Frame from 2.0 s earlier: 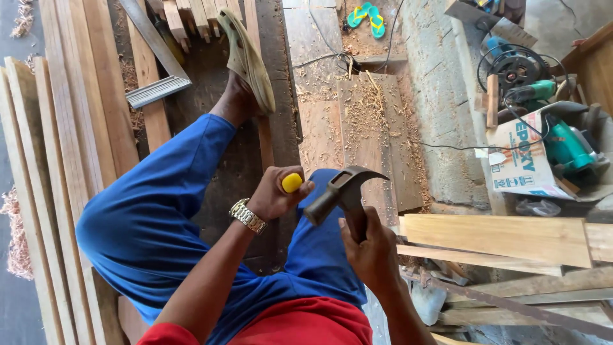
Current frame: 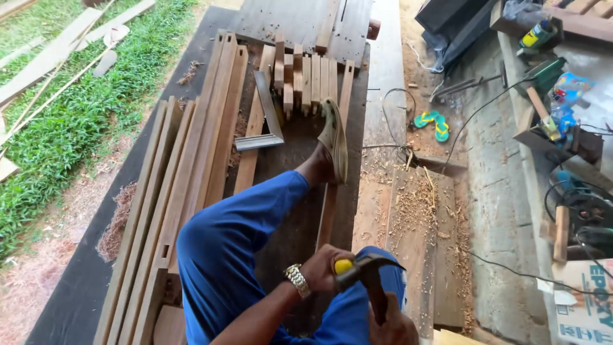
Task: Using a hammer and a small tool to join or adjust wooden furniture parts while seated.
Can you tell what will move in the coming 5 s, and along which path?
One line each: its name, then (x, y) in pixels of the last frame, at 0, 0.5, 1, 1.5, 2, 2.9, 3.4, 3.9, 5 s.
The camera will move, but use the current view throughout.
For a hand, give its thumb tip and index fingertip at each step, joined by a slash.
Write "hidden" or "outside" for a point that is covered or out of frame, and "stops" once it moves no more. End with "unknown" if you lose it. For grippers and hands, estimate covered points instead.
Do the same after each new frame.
claw hammer with dark handle: (373, 284) (374, 295) (376, 304) (394, 300) (389, 294) (401, 298) (402, 301) (401, 302) (415, 293)
yellow-handled chisel: (342, 267) (313, 246) (294, 220) (299, 220) (320, 236) (328, 243) (323, 237) (322, 214) (333, 231)
left hand: (353, 283)/(350, 278) (336, 252)/(328, 255) (317, 216)/(311, 222) (321, 217)/(316, 222) (343, 241)/(334, 243) (351, 250)/(340, 251) (347, 241)/(335, 245) (335, 225)/(332, 217) (355, 232)/(344, 239)

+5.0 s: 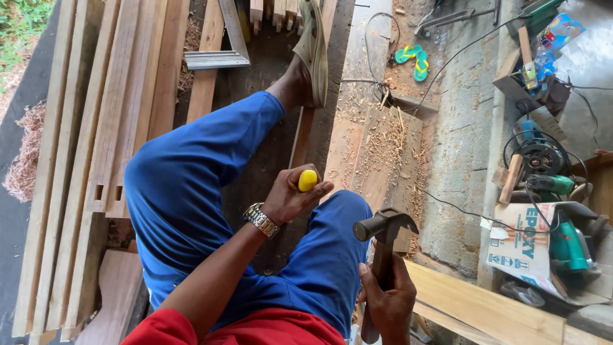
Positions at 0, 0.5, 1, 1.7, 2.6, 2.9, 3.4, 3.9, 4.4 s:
claw hammer with dark handle: (383, 249) (384, 237) (393, 216) (335, 211) (336, 223) (344, 225) (371, 241) (373, 250) (381, 268)
yellow-handled chisel: (306, 181) (306, 188) (308, 192) (310, 209) (299, 203) (308, 159) (293, 268) (301, 185) (290, 194)
left hand: (332, 185)/(319, 191) (332, 193)/(317, 197) (332, 194)/(315, 199) (325, 212)/(321, 205) (320, 218)/(317, 209) (329, 175)/(317, 182) (313, 283)/(295, 273) (322, 190)/(315, 184) (319, 199)/(308, 202)
right hand: (362, 267)/(374, 247) (363, 256)/(377, 238) (373, 237)/(393, 209) (350, 238)/(366, 200) (351, 247)/(368, 213) (334, 249)/(353, 219) (353, 256)/(377, 234) (353, 263)/(376, 246) (357, 268)/(373, 273)

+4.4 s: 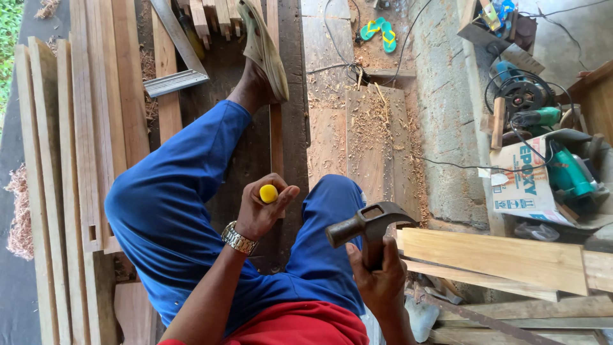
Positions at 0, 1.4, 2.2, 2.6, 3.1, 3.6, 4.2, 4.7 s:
claw hammer with dark handle: (373, 241) (366, 241) (324, 204) (317, 202) (315, 199) (347, 220) (333, 232) (304, 219)
yellow-handled chisel: (268, 194) (293, 185) (291, 193) (290, 196) (288, 194) (288, 190) (284, 202) (282, 203)
left hand: (297, 190)/(288, 197) (318, 187)/(303, 190) (304, 194)/(304, 185) (306, 196)/(303, 187) (301, 196)/(295, 184) (308, 197)/(301, 195) (305, 207)/(294, 199) (302, 207)/(299, 199)
right hand: (350, 247)/(367, 248) (347, 248)/(366, 245) (320, 223)/(337, 210) (317, 224)/(334, 211) (320, 219)/(335, 208) (329, 227)/(353, 212) (319, 237)/(332, 223) (316, 241)/(327, 228)

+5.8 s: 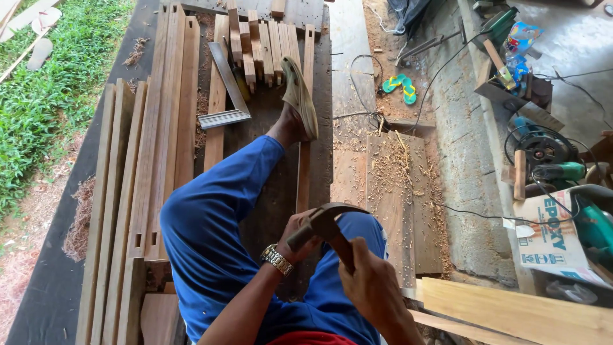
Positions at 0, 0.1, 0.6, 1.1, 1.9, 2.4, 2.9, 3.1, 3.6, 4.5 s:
claw hammer with dark handle: (336, 241) (358, 251) (354, 255) (339, 243) (368, 238) (374, 238) stops
yellow-handled chisel: (314, 224) (314, 224) (311, 225) (311, 227) (307, 250) (308, 208) (312, 173) (312, 193) (309, 176) (306, 171)
left hand: (326, 230)/(325, 223) (331, 228)/(320, 226) (325, 228)/(320, 228) (324, 234)/(316, 230) (331, 242)/(317, 247) (329, 207)/(317, 218) (333, 170)/(321, 182) (330, 179)/(319, 186) (316, 146)/(316, 158) (317, 160)/(315, 166)
right hand: (343, 263)/(353, 249) (350, 265)/(363, 253) (345, 267)/(358, 257) (341, 263)/(352, 252) (356, 253)/(370, 253) (359, 249)/(372, 254) (360, 247)/(371, 251) stops

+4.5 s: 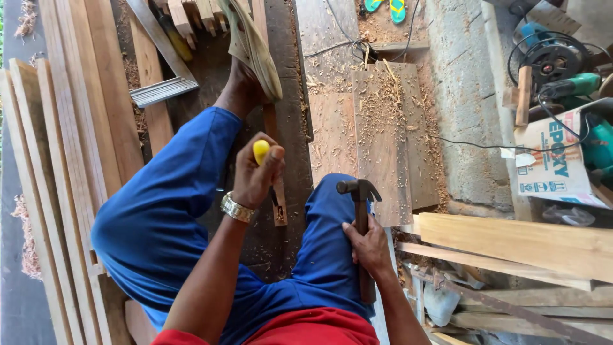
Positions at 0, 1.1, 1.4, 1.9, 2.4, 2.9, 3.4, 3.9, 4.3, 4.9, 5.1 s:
claw hammer with dark handle: (361, 216) (366, 216) (364, 217) (363, 222) (379, 242) (384, 246) (386, 247) (395, 252) (378, 245) (373, 258) (327, 244)
yellow-handled chisel: (264, 161) (278, 151) (265, 143) (281, 179) (313, 202) (323, 208) (326, 212) (336, 211) (326, 216) (312, 217) (308, 217)
left hand: (275, 147)/(275, 151) (286, 121)/(285, 141) (264, 102)/(271, 126) (305, 182)/(296, 184) (335, 217)/(317, 214) (343, 225)/(326, 217) (345, 229)/(328, 217) (348, 227)/(338, 213) (334, 227)/(330, 216) (322, 233)/(312, 223) (313, 231)/(322, 224)
right hand: (344, 225)/(353, 228) (348, 226)/(357, 229) (347, 226)/(355, 229) (345, 232)/(355, 234) (358, 253)/(372, 256) (363, 257)/(376, 260) (363, 258)/(375, 260) (375, 251)/(388, 250) (356, 254)/(374, 249) (358, 260)/(368, 246) (335, 260)/(344, 242)

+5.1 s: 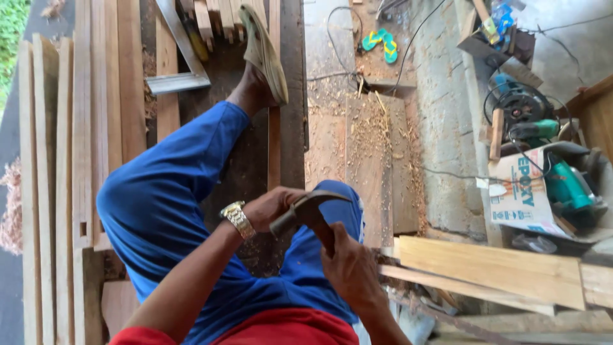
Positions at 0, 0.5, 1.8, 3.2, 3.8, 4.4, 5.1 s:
claw hammer with dark handle: (317, 224) (317, 220) (349, 299) (319, 283) (341, 245) (361, 275) (313, 214)
yellow-handled chisel: (301, 198) (290, 196) (289, 249) (292, 255) (296, 193) (283, 211) (290, 214)
left hand: (304, 212)/(314, 206) (303, 213)/(309, 204) (297, 269)/(310, 251) (301, 257)/(313, 248) (319, 198)/(308, 198) (310, 203)/(295, 208) (309, 210)/(303, 208)
right hand: (323, 241)/(333, 224) (319, 237)/(328, 223) (325, 282)/(341, 282) (332, 281)/(345, 285) (332, 268)/(349, 254) (331, 260)/(356, 236) (316, 238)/(325, 220)

